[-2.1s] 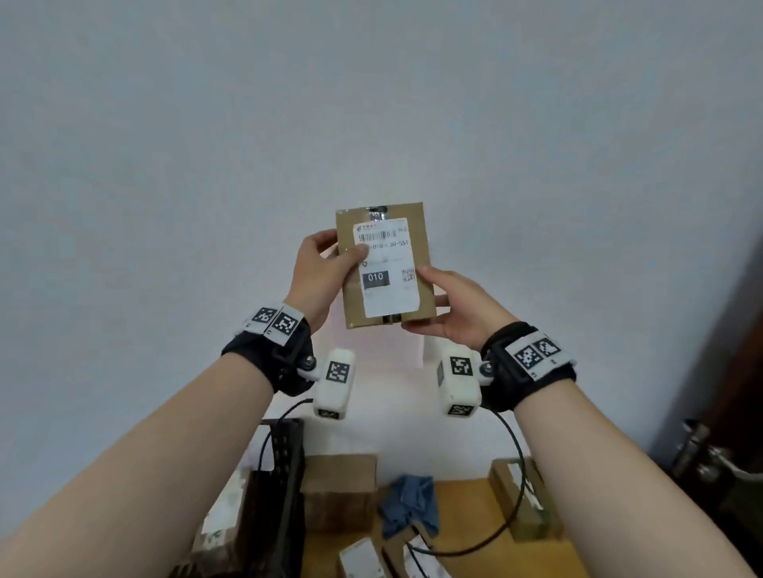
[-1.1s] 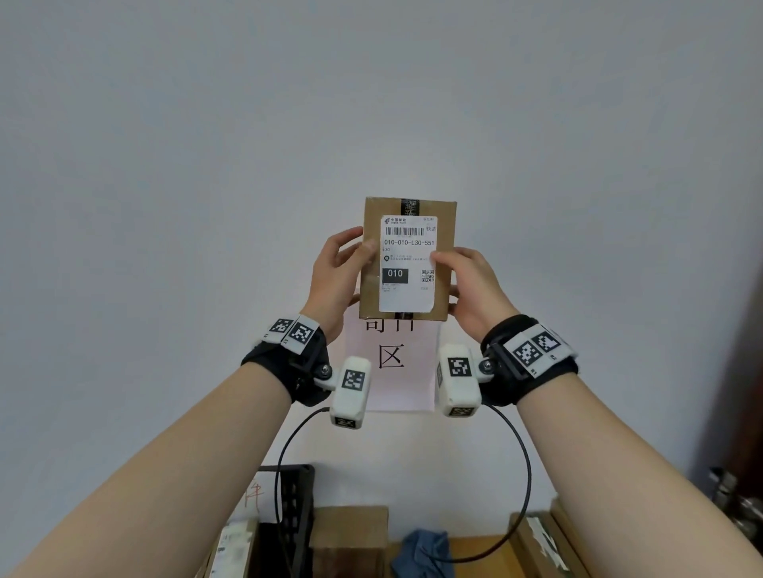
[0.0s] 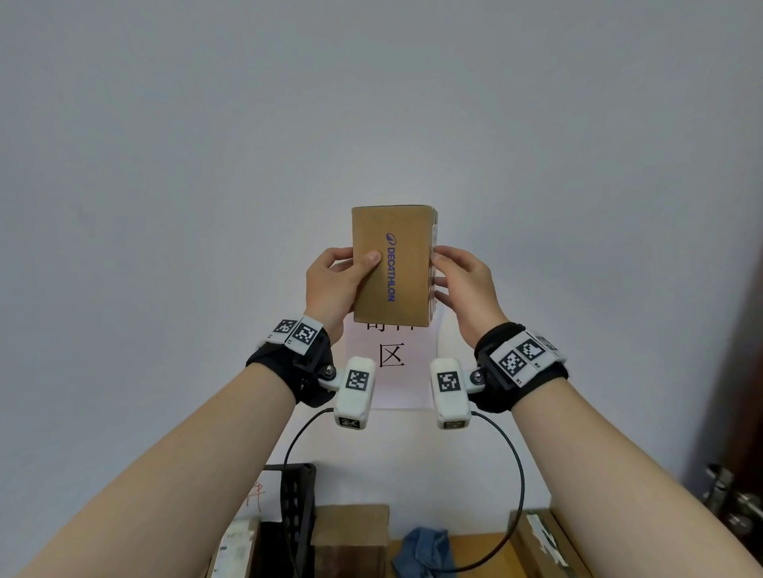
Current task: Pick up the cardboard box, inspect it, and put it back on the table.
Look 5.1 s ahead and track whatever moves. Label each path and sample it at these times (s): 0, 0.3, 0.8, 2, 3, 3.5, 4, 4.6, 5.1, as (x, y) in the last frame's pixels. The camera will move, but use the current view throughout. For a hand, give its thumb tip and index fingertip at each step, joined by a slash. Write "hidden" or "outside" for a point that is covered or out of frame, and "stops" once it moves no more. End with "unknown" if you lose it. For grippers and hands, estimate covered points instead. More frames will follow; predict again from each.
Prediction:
Decathlon cardboard box with black tape: (395, 266) (394, 267) (414, 265) (396, 266) (404, 269) (406, 266) (389, 283) (387, 288) (391, 277)
left hand: (375, 252)/(360, 256) (375, 254)/(359, 254) (373, 250)/(361, 251) (368, 256)/(361, 246) (377, 254)/(363, 262) (366, 252)/(351, 250) (374, 271)/(346, 259) (333, 240)/(356, 262) (346, 255)/(356, 255)
right hand: (435, 255)/(432, 249) (434, 255)/(430, 252) (438, 264)/(447, 246) (433, 255)/(421, 259) (445, 264)/(440, 251) (440, 252)/(446, 254) (431, 258)/(423, 252) (445, 241)/(414, 263) (434, 262)/(423, 271)

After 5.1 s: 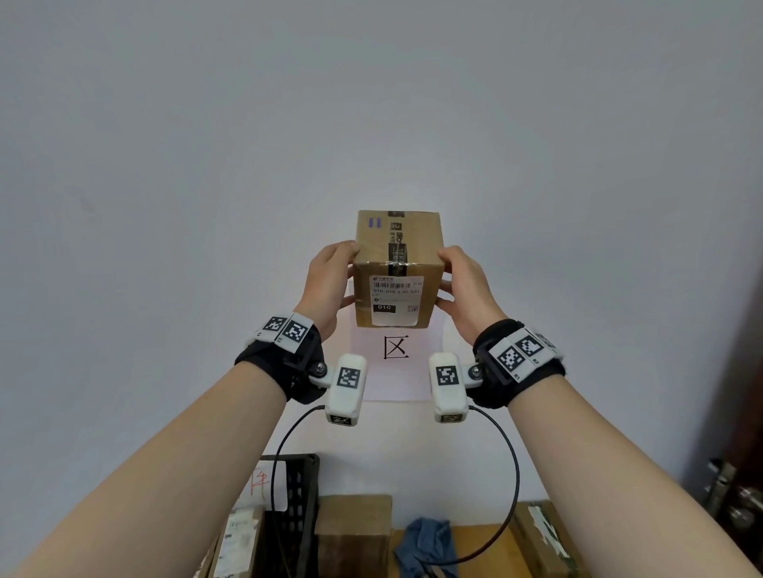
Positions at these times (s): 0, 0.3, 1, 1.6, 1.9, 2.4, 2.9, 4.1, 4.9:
Decathlon cardboard box with black tape: (398, 268) (400, 252) (402, 263) (402, 263) (397, 266) (391, 271) (406, 263) (395, 268) (382, 275)
left hand: (353, 245)/(362, 245) (352, 264)/(363, 249) (349, 248)/(358, 255) (357, 269)/(366, 247) (363, 280)/(356, 262) (333, 243)/(356, 256) (346, 244)/(368, 265) (372, 267)/(352, 264) (371, 276)/(360, 279)
right hand: (442, 253)/(431, 262) (442, 274)/(435, 256) (448, 265)/(438, 253) (434, 278)/(423, 248) (434, 281)/(433, 246) (446, 286)/(433, 262) (454, 248)/(437, 257) (439, 268)/(439, 252) (406, 287)/(393, 279)

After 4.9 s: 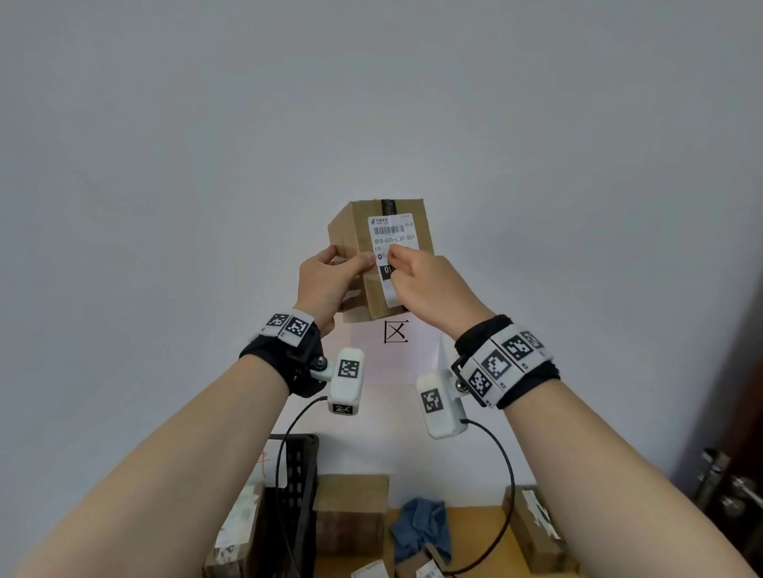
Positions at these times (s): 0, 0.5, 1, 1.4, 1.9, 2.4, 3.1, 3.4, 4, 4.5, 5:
Decathlon cardboard box with black tape: (383, 257) (378, 265) (404, 252) (392, 264) (399, 275) (382, 272) (389, 265) (404, 258) (411, 260) (402, 259) (393, 265)
left hand: (371, 258)/(360, 261) (349, 264)/(347, 260) (363, 240)/(364, 245) (377, 256)/(357, 237) (391, 271)/(350, 251) (381, 268)/(336, 243) (377, 251)/(347, 243) (377, 252)/(363, 236) (392, 268)/(363, 245) (387, 264)/(356, 248) (383, 270)/(351, 254)
right hand: (406, 269)/(393, 262) (409, 250)/(414, 235) (423, 262)/(422, 261) (430, 265)/(432, 266) (419, 267)/(435, 257) (397, 243)/(411, 280) (387, 285)/(416, 254) (430, 260)/(446, 245) (435, 256)/(446, 245) (404, 251)/(406, 282) (395, 255)/(397, 286)

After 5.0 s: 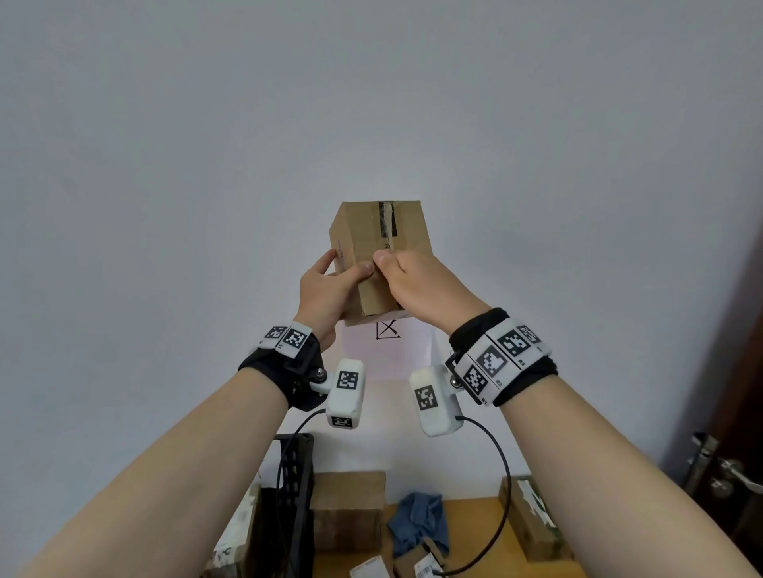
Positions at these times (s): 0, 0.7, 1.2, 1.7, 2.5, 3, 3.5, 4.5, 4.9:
Decathlon cardboard box with black tape: (380, 260) (382, 300) (411, 400) (421, 525) (425, 549) (427, 547) (433, 532) (421, 525) (424, 527)
left hand: (370, 265)/(339, 249) (377, 287)/(352, 273) (400, 385)/(384, 375) (402, 506)/(394, 505) (408, 535)/(398, 549) (411, 533)/(398, 548) (411, 528)/(411, 525) (404, 522)/(385, 508) (411, 525)/(389, 510)
right hand: (382, 249)/(384, 280) (425, 293)/(429, 271) (445, 393)/(439, 389) (429, 489)/(433, 514) (426, 524)/(430, 547) (431, 513)/(421, 510) (423, 526)/(450, 491) (420, 490)/(430, 519) (422, 497)/(437, 521)

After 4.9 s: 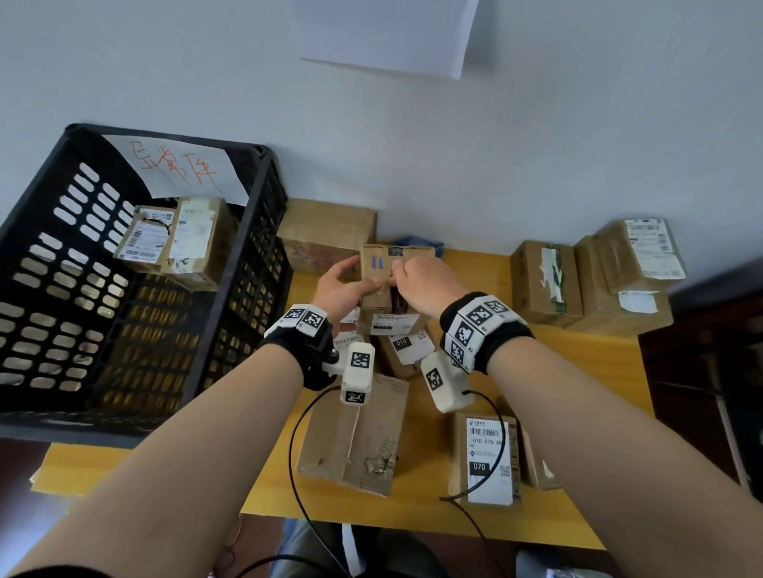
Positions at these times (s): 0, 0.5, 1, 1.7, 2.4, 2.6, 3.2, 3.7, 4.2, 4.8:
Decathlon cardboard box with black tape: (395, 288) (393, 292) (399, 287) (405, 296) (394, 300) (394, 302) (389, 306) (394, 228) (481, 238) (504, 262)
left hand: (379, 282)/(360, 259) (372, 284)/(358, 269) (363, 303)/(360, 256) (379, 282)/(367, 280) (377, 276)/(363, 278) (379, 278)/(362, 282) (354, 258)/(361, 276) (360, 218)/(356, 236) (452, 255)/(442, 238) (479, 273)/(463, 258)
right hand: (399, 258)/(409, 289) (427, 245)/(421, 276) (429, 287)/(434, 248) (472, 250)/(455, 248) (399, 259)/(408, 286) (404, 260)/(412, 294) (433, 243)/(417, 281) (449, 228)/(444, 220) (513, 269)/(519, 247) (532, 293)/(531, 273)

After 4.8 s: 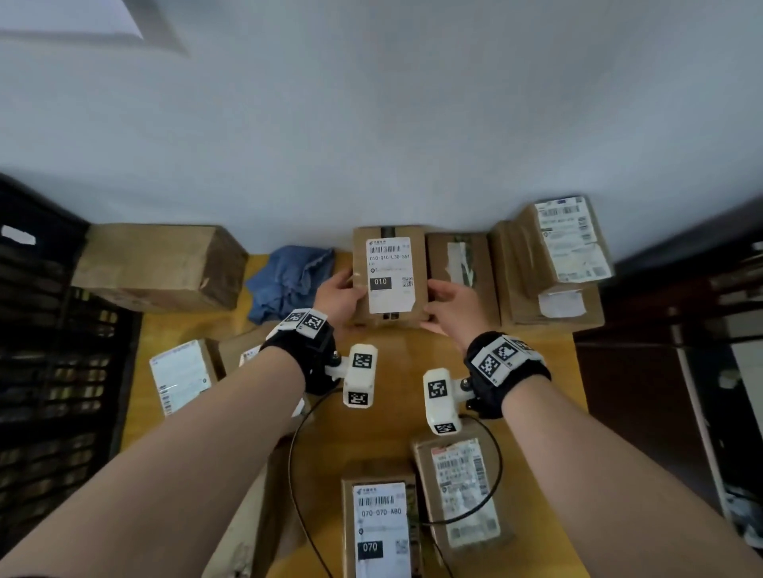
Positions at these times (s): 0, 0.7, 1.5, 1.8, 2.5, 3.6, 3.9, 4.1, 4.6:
Decathlon cardboard box with black tape: (390, 275) (393, 276) (393, 276) (392, 277) (324, 278) (323, 282) (336, 283) (342, 286) (409, 283)
small cardboard box with green tape: (461, 273) (461, 273) (465, 275) (460, 276) (403, 285) (440, 295) (438, 296) (437, 295) (476, 286)
left hand: (367, 289)/(352, 268) (301, 295)/(298, 284) (357, 292)/(374, 281) (391, 291)/(404, 286) (415, 296)/(404, 288) (404, 291)/(406, 276) (328, 258)/(330, 238) (324, 272)/(307, 260) (351, 271)/(350, 265)
right hand: (428, 312)/(430, 282) (410, 295)/(400, 292) (440, 312)/(449, 291) (447, 315)/(461, 292) (435, 285)/(429, 279) (465, 295)/(455, 291) (443, 291)/(438, 288) (442, 290)/(431, 286) (458, 282)/(449, 274)

